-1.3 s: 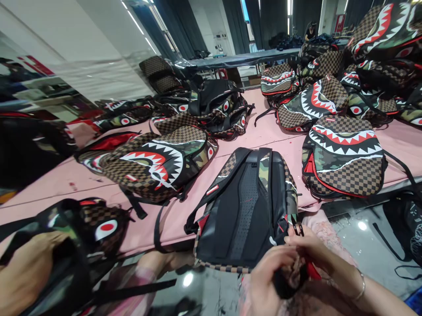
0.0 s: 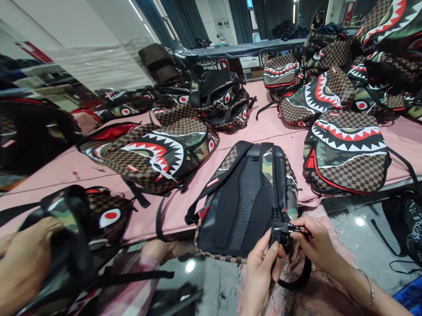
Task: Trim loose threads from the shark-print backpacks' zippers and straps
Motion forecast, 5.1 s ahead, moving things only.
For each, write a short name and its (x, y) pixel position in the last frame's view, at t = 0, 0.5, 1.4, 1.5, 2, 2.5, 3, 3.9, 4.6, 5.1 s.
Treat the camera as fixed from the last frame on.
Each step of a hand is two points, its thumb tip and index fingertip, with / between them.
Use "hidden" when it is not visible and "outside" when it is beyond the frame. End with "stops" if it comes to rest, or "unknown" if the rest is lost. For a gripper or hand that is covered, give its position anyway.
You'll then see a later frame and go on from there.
small black thread snips: (296, 229) (296, 218) (288, 229) (288, 230) (302, 213) (292, 218) (284, 225) (278, 219) (289, 213) (292, 221)
left hand: (280, 243)/(276, 228) (282, 245)/(290, 250) (275, 242)/(275, 236) (275, 241)/(275, 236) (235, 233)/(241, 237) (279, 222)/(274, 236) (255, 207)/(255, 210) (266, 216)/(267, 220) (277, 224)/(275, 223) (278, 223)/(279, 223)
right hand: (294, 231)/(291, 230) (286, 223)/(289, 225) (291, 232)/(288, 231) (290, 232)/(288, 232) (297, 215)/(294, 212) (285, 220)/(281, 220) (280, 226)/(274, 218) (271, 223)/(275, 222) (281, 220)/(282, 212) (293, 224)/(288, 221)

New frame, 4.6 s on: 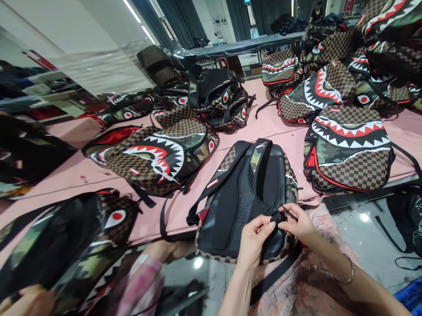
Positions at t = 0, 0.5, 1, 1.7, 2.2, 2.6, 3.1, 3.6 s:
shark-print checkered backpack: (247, 200) (247, 199) (247, 199) (247, 200) (246, 200) (241, 205) (237, 213) (237, 213)
small black thread snips: (289, 213) (291, 222) (291, 221) (295, 215) (291, 222) (289, 211) (274, 187) (274, 189)
left hand: (276, 225)/(275, 225) (277, 225)/(278, 224) (279, 226)/(279, 225) (270, 215)/(262, 230) (271, 215)/(265, 231) (262, 229)/(267, 228) (286, 233)/(290, 231) (256, 185)/(258, 192)
right hand: (281, 221)/(282, 213) (293, 225)/(288, 222) (292, 224)/(287, 219) (296, 219)/(293, 216) (294, 224)/(289, 219) (286, 215)/(282, 208) (267, 192)/(276, 195) (266, 194)/(271, 196)

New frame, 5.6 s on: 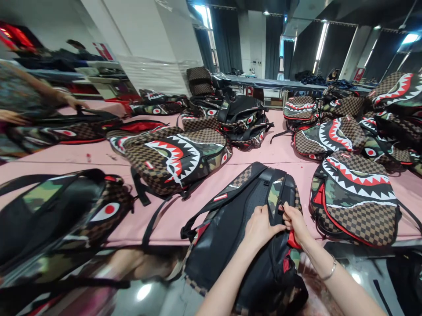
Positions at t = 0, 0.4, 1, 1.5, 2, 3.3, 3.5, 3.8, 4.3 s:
shark-print checkered backpack: (245, 237) (246, 232) (252, 230) (252, 233) (255, 235) stops
small black thread snips: (284, 209) (291, 210) (286, 217) (298, 221) hidden (315, 275) (314, 272) (317, 280) (314, 284)
left hand: (281, 226)/(272, 208) (261, 220)/(267, 211) (265, 221)/(268, 209) (266, 220)/(269, 210) (267, 219)/(269, 216) (281, 234)/(277, 228) (287, 268)/(277, 244) (296, 295)/(288, 273) (275, 287)/(275, 291)
right hand: (284, 203)/(279, 212) (292, 207)/(289, 211) (289, 220)/(288, 218) (294, 223)/(292, 223) (273, 283)/(267, 287) (303, 275)/(303, 286) (300, 275)/(302, 286) (302, 279)/(301, 290) (313, 290)/(307, 275)

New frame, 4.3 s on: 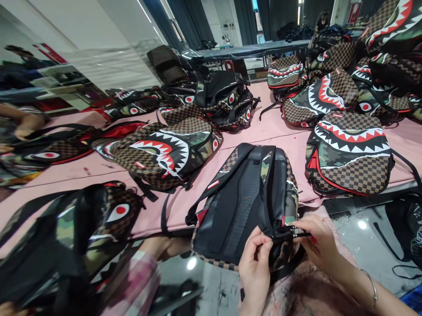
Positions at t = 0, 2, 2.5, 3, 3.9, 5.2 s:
shark-print checkered backpack: (246, 206) (258, 165) (253, 187) (258, 198) (237, 181) hidden
small black thread snips: (299, 233) (301, 174) (288, 197) (283, 177) (295, 149) (208, 163)
left hand: (267, 242)/(269, 244) (210, 192)/(200, 182) (253, 174)/(259, 170) (253, 174)/(254, 183) (143, 163)/(120, 141) unknown
right hand: (298, 238)/(292, 228) (280, 168)/(283, 147) (273, 198)/(271, 170) (304, 184)/(294, 169) (293, 153)/(290, 135) (213, 167)/(204, 161)

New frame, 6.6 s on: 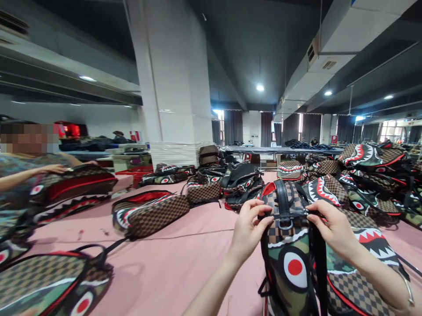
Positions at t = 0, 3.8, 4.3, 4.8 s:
shark-print checkered backpack: (290, 250) (226, 197) stops
shark-print checkered backpack: (363, 259) hidden (284, 256) (273, 270)

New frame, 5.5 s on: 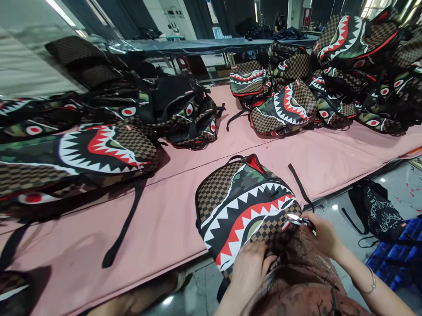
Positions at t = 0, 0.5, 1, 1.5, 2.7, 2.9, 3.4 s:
shark-print checkered backpack: (247, 215) (246, 219) (244, 215) (240, 217) stops
small black thread snips: (298, 221) (302, 226) (314, 218) (305, 223) (305, 222) (301, 219) (310, 227)
left hand: (271, 255)/(267, 242) (284, 240)/(277, 217) (288, 219)/(290, 221) (284, 212)/(287, 216) (293, 212)/(293, 215) (292, 213)/(293, 218) (275, 215)/(283, 208)
right hand: (303, 225)/(301, 223) (302, 226)/(301, 227) (309, 219)/(310, 217) (303, 225)/(305, 225) (302, 222)/(306, 222) (299, 220)/(303, 221) (305, 228)/(308, 228)

